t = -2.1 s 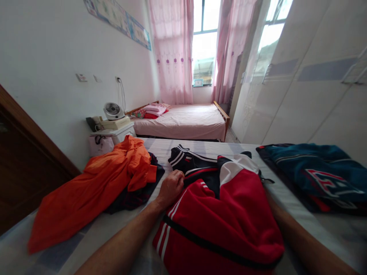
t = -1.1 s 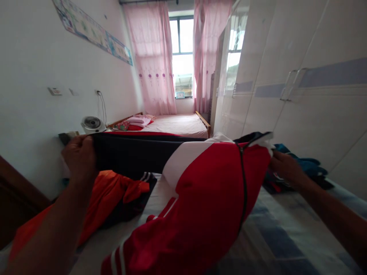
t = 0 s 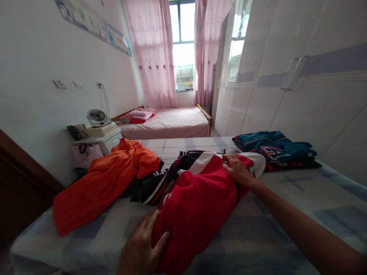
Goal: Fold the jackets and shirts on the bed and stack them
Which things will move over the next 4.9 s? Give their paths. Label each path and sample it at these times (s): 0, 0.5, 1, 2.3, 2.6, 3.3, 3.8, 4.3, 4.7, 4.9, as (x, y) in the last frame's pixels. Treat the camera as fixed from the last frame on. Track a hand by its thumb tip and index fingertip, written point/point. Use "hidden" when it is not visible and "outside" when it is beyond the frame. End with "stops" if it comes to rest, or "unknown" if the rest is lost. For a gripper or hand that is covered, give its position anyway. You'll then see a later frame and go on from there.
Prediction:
red, navy and white zip jacket: (198, 202) (197, 203) (194, 163) hidden hidden (207, 180) (208, 180) (220, 173) (220, 178) (207, 180)
orange garment: (106, 180) (106, 180) (106, 180) (97, 171) (98, 179) (105, 175) stops
left hand: (163, 228)/(159, 211) (161, 234)/(163, 217) (140, 136)/(135, 123) (116, 138)/(120, 133) (137, 164)/(140, 159) (156, 171)/(158, 169) (176, 163)/(176, 163) (203, 186)/(208, 171) (194, 179)/(194, 164) (171, 165)/(172, 163)
right hand: (224, 163)/(222, 156) (205, 158)/(204, 153) (259, 104)/(257, 108) unknown

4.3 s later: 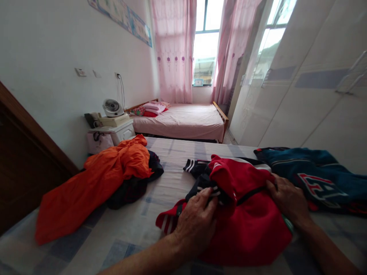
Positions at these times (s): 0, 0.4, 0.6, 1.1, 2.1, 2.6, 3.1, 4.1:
red, navy and white zip jacket: (238, 206) (235, 207) (217, 207) (216, 208) (210, 201) (208, 195) (212, 149) (217, 200)
left hand: (211, 219)/(220, 198) (200, 206)/(202, 184) (173, 182)/(175, 177) (166, 175)/(165, 175) (158, 183)/(157, 178) unknown

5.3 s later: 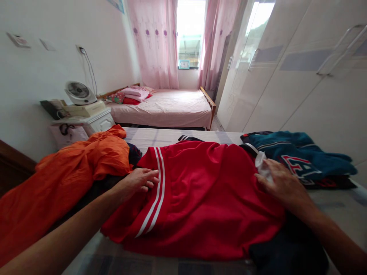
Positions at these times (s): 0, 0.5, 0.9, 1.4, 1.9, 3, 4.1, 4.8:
red, navy and white zip jacket: (206, 199) (207, 199) (208, 199) (208, 199) (198, 199) (200, 188) (199, 178) (200, 180)
left hand: (161, 171)/(156, 176) (165, 169)/(162, 170) (171, 169)/(167, 172) (173, 162)/(173, 162) unknown
right hand: (257, 173)/(263, 160) (261, 167)/(260, 167) unknown

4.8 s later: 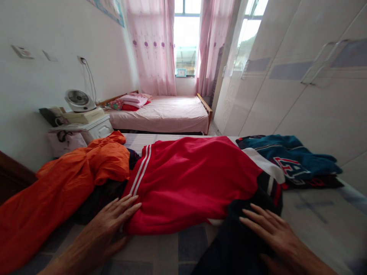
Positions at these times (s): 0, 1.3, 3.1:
red, navy and white zip jacket: (198, 183) (189, 169) (205, 199)
left hand: (127, 229)/(142, 206) (140, 169)/(125, 160) (146, 166)/(146, 160)
right hand: (263, 247)/(242, 222) (260, 154)/(264, 148) (275, 204)/(268, 191)

